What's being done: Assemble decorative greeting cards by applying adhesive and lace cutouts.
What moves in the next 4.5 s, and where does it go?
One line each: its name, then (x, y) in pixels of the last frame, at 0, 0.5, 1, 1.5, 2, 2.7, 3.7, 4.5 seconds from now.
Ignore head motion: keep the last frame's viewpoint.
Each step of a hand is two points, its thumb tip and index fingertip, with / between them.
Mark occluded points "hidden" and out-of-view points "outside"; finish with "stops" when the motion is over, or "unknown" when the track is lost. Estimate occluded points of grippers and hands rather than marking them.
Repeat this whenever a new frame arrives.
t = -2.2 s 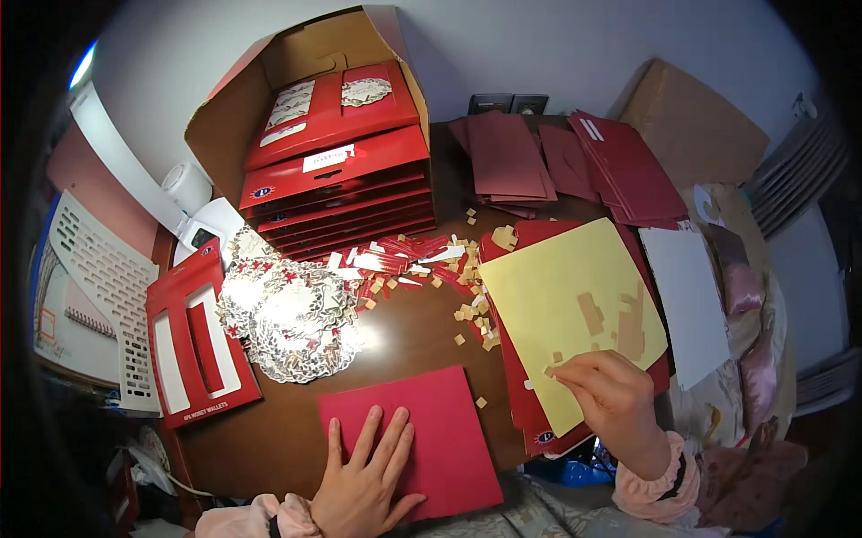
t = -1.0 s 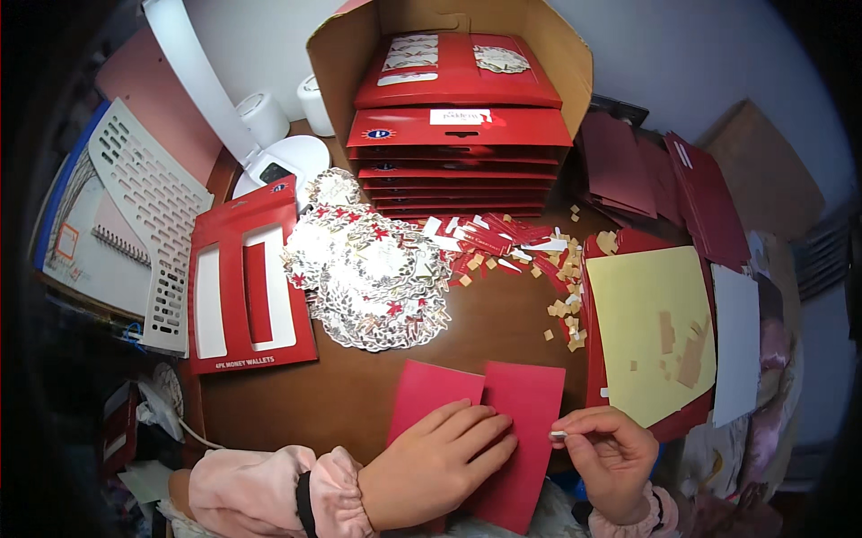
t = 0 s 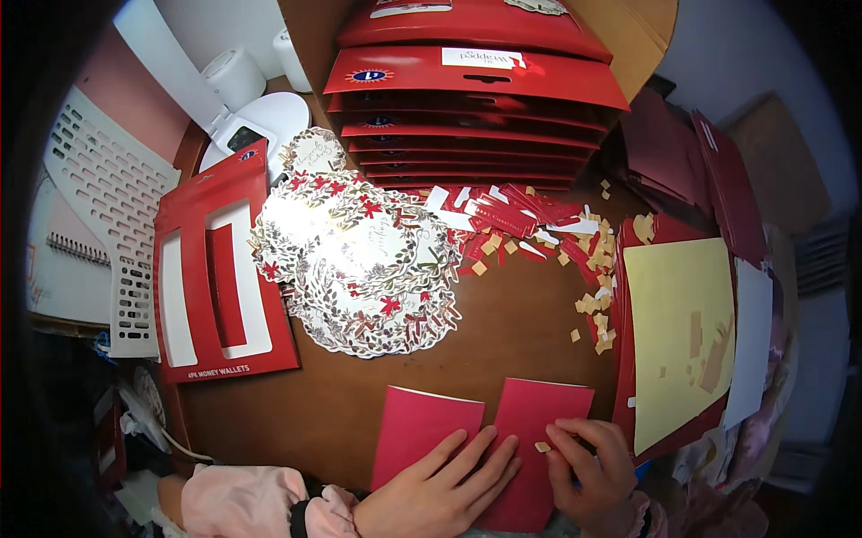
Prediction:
red folded card: (426, 455) (426, 455) (426, 455) (426, 455) (426, 455) (426, 455) (412, 478) (438, 455)
red folded card: (539, 452) (539, 452) (539, 452) (539, 452) (539, 452) (539, 452) (515, 466) (530, 458)
small adhesive foam square: (543, 447) (549, 429) (525, 438) (513, 431) (509, 426) (508, 425) (534, 422) (534, 422)
right hand: (549, 447)/(550, 430) (554, 451)/(551, 434) (530, 458)/(525, 444) (521, 453)/(515, 435) (521, 453)/(512, 431) (526, 456)/(509, 428) (502, 508)/(470, 484) (632, 445)/(627, 428)

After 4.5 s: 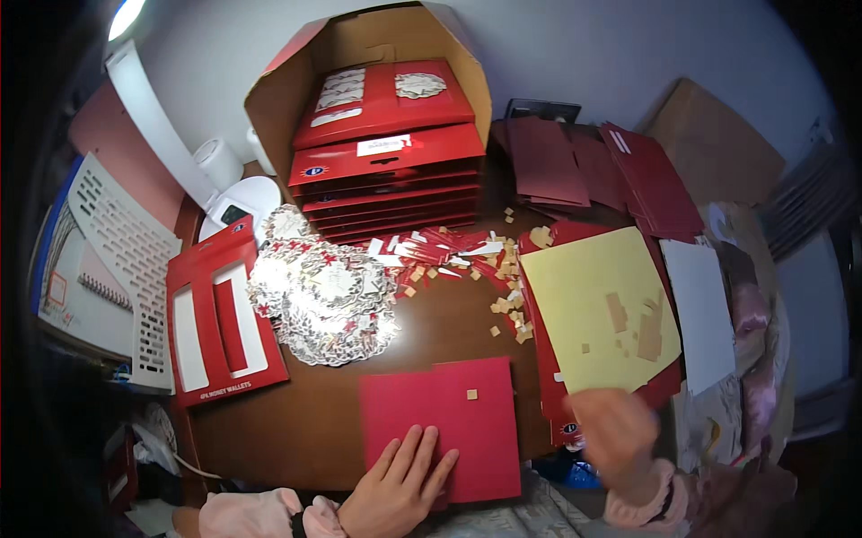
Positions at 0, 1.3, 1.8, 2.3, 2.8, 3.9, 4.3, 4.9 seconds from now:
red folded card: (404, 440) (377, 458) (377, 458) (377, 458) (377, 458) (377, 458) (405, 439) (422, 437)
small adhesive foam square: (586, 348) (505, 456) (494, 465) (495, 468) (525, 445) (490, 480) hidden hidden
tan backing paper square: hidden hidden hidden hidden (425, 295) (430, 342) stops
left hand: (435, 492)/(447, 450) (481, 473)/(489, 457) (474, 477)/(478, 462) (480, 480)/(480, 468) (400, 302)/(398, 296) (393, 464)/(404, 430) (413, 490)/(442, 449) (437, 496)/(463, 460)
right hand: (583, 418)/(569, 402) (505, 461)/(512, 446) (496, 465)/(500, 452) (496, 467)/(500, 454) (522, 446)/(522, 439) (495, 477)/(490, 470) (514, 469)/(494, 455) (519, 462)/(504, 448)

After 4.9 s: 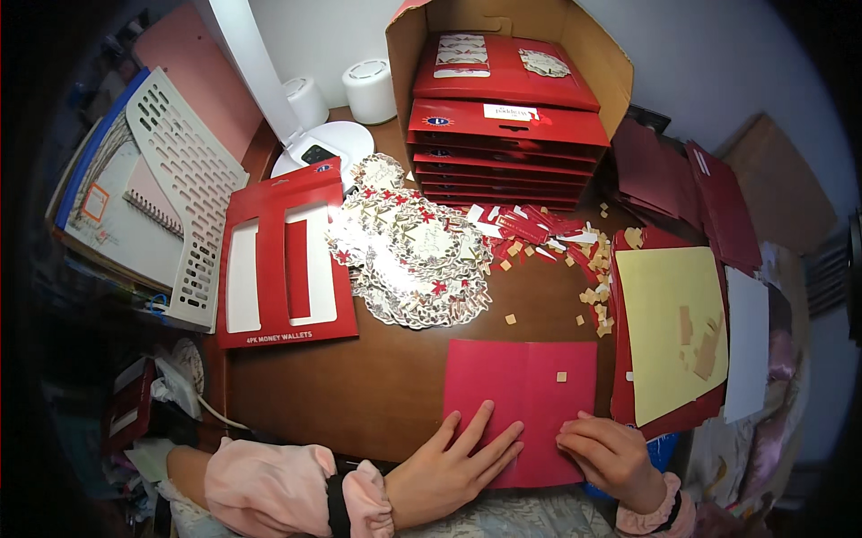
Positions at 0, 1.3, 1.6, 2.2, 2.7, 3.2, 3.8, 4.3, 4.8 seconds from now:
red folded card: (559, 414) (559, 414) (559, 414) (559, 414) (559, 414) (559, 414) (562, 406) (555, 408) (540, 419)
small adhesive foam square: hidden (494, 387) (494, 386) (489, 386) (489, 382) (473, 387) stops
left hand: (478, 477)/(512, 444) (496, 488)/(518, 443) (498, 487)/(519, 444) (503, 483)/(525, 444) (504, 482)/(523, 444) (501, 485)/(525, 443) (486, 481)/(521, 436) (483, 496)/(522, 444) (493, 488)/(527, 438)
right hand: (567, 452)/(558, 436) (508, 411)/(502, 393) (509, 409)/(503, 391) (506, 408)/(498, 391) (506, 406)/(499, 388) (518, 418)/(504, 395) (547, 430)/(547, 405) (542, 426)/(541, 405) (513, 411)/(506, 392)

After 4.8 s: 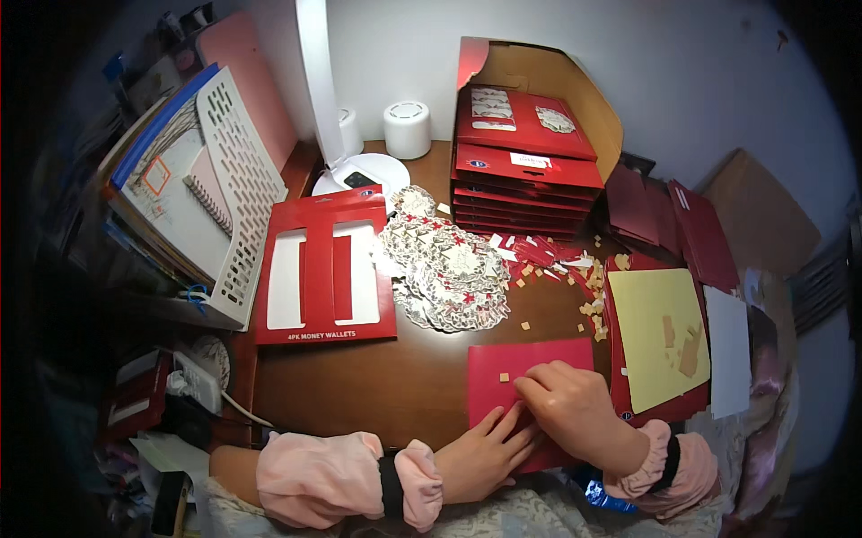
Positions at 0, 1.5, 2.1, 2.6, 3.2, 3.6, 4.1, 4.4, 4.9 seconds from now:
lace wreath cutout: hidden hidden hidden hidden hidden (464, 261) (461, 286) (497, 266) (533, 283)
left hand: (507, 483)/(538, 433) (501, 487)/(530, 439) (495, 488)/(519, 443) (495, 487)/(521, 442) unknown
right hand: (529, 402)/(523, 385) (598, 296)/(592, 288) (554, 391)/(554, 384) (594, 322)/(597, 319) (607, 277)/(593, 263) (512, 300)/(507, 275) (481, 311)/(472, 295) (521, 276)/(511, 267) (545, 305)/(532, 288)

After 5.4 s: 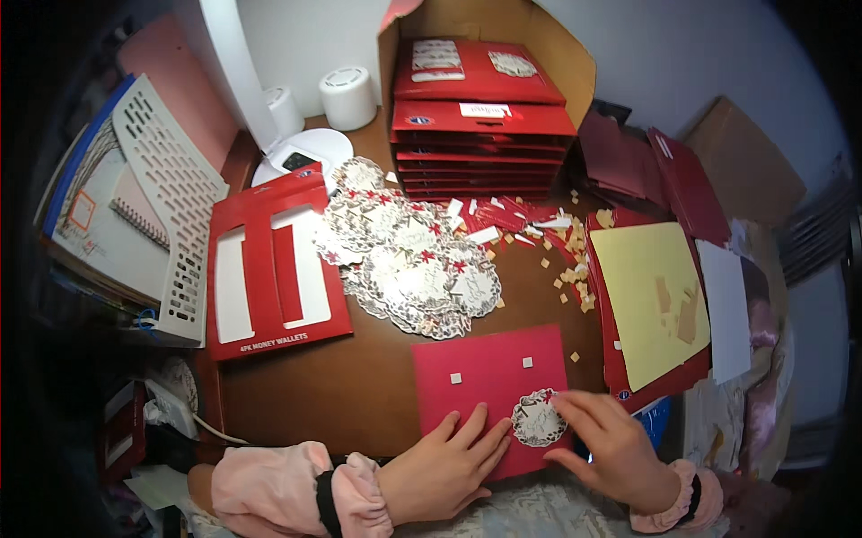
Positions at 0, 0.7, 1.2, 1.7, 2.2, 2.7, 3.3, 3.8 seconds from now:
lace wreath cutout: (539, 418) (539, 425) (536, 400) (532, 393) (530, 390) (529, 393) (529, 385) (539, 383)
right hand: (546, 463)/(553, 403) (532, 460)/(550, 400) (522, 437)/(550, 376) (519, 427)/(547, 370) (518, 425)/(542, 367) (533, 415)/(527, 376) (553, 391)/(530, 365) (480, 318)/(478, 288)

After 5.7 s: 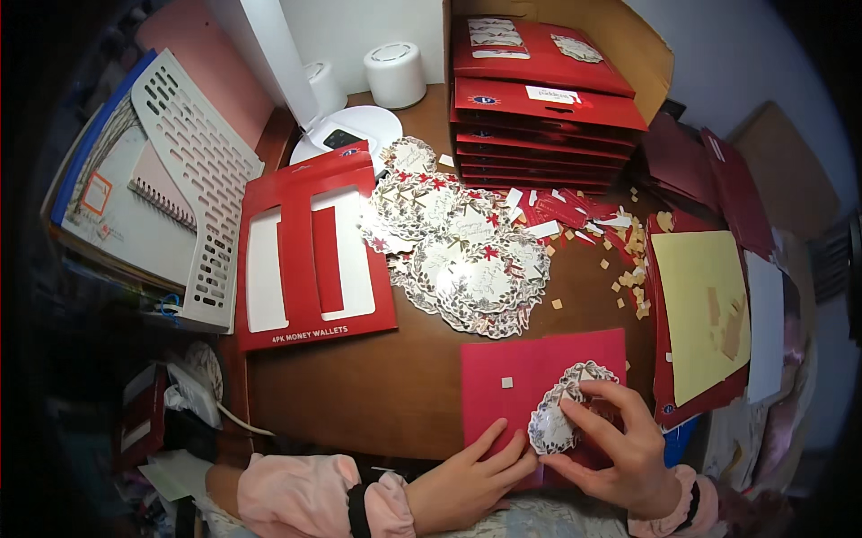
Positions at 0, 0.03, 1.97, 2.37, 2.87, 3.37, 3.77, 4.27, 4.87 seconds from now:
red folded card: (506, 416) (507, 417) (527, 409) (527, 409) (527, 409) (527, 409) (527, 409) (513, 412) (538, 410)
red folded card: (587, 406) (587, 406) (587, 406) (587, 406) (587, 406) (587, 406) (587, 406) (608, 389) (576, 408)
lace wreath cutout: (590, 389) (590, 389) (590, 389) (590, 389) (590, 389) (590, 389) (590, 389) (611, 369) (583, 384)
lace wreath cutout: (555, 421) (554, 421) (531, 408) (529, 402) (529, 402) (528, 401) (527, 402) (509, 387) hidden
left hand: (507, 506)/(528, 462) (506, 507)/(529, 461) (493, 521)/(514, 477) (491, 525)/(511, 479) (492, 524)/(508, 482) (494, 521)/(512, 479) (503, 502)/(520, 469) (515, 474)/(524, 424) (504, 477)/(511, 410)
right hand: (542, 463)/(560, 410) (542, 458)/(562, 405) (535, 440)/(544, 395) (531, 436)/(541, 390) (522, 439)/(537, 388) (516, 426)/(529, 386) (540, 440)/(545, 399) (588, 463)/(593, 421) (552, 478)/(582, 442)

